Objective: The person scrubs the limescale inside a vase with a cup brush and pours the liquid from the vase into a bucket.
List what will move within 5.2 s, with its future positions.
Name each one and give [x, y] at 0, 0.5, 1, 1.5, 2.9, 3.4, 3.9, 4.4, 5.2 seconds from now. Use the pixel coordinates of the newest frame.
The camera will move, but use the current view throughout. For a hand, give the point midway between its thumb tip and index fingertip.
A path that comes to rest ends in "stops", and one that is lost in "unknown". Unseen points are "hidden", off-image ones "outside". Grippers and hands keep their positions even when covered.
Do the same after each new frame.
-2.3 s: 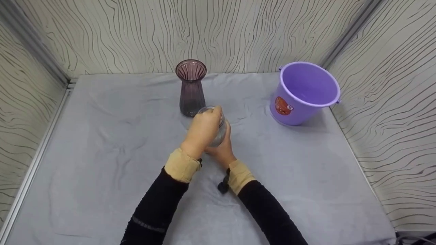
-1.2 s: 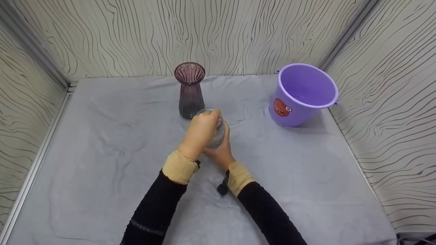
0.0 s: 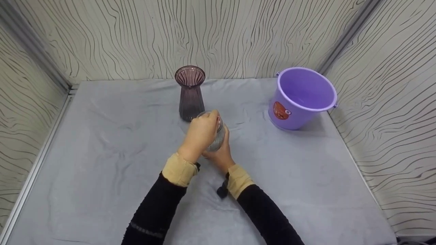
cup brush with pink handle and white sponge head: hidden hidden hidden hidden [207, 118] [200, 117] [186, 115] [181, 115] [177, 119]
left hand: [223, 125] [223, 125] [222, 124] [224, 123] [211, 108] [195, 103] [166, 105] [154, 112] [157, 129]

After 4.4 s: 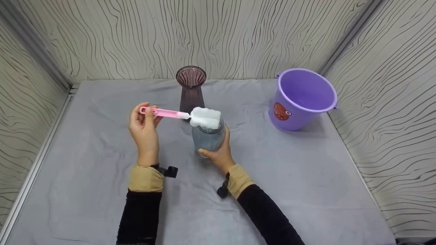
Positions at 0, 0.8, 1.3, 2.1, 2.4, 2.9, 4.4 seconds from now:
cup brush with pink handle and white sponge head: [182, 115] [178, 118] [167, 124] [152, 133] stops
left hand: [155, 111] [157, 129] [148, 141] [136, 148] [140, 147] [135, 148] [215, 136]

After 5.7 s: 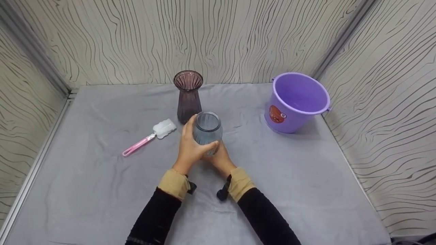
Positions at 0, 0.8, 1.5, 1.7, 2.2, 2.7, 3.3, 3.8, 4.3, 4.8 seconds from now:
clear blue ribbed glass vase: [207, 132] [229, 125] [248, 116] [258, 112] [267, 105] [270, 103] [274, 100] [275, 97] [279, 95] [282, 93]
left hand: [213, 134] [234, 120] [240, 121] [244, 126] [253, 127] [256, 124] [261, 120] [265, 113] [271, 108] [276, 105]
right hand: [210, 152] [227, 142] [246, 134] [254, 128] [265, 120] [269, 116] [275, 110] [277, 107] [281, 102] unknown

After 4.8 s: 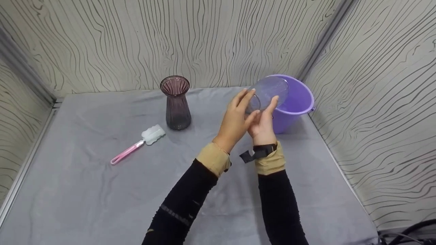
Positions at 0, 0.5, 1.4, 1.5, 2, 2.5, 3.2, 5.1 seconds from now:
clear blue ribbed glass vase: [266, 95] [269, 94] [272, 94] [271, 94] [267, 97] [257, 101] [246, 106] [222, 113]
left hand: [261, 106] [265, 107] [271, 108] [270, 109] [262, 115] [246, 122] [231, 133] [224, 118]

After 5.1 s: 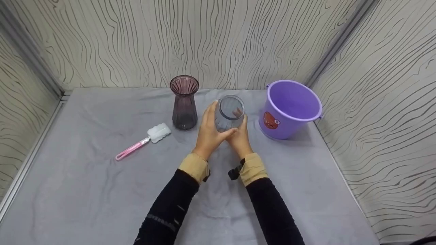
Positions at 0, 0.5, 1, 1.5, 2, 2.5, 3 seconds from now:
clear blue ribbed glass vase: [229, 116] [225, 114] [221, 115] [221, 115] [222, 111] [221, 108] [221, 108]
left hand: [231, 121] [227, 119] [223, 120] [221, 122] [220, 120] [220, 124] [214, 134]
right hand: [234, 125] [232, 122] [230, 122] [231, 122] [230, 119] [229, 113] [230, 113]

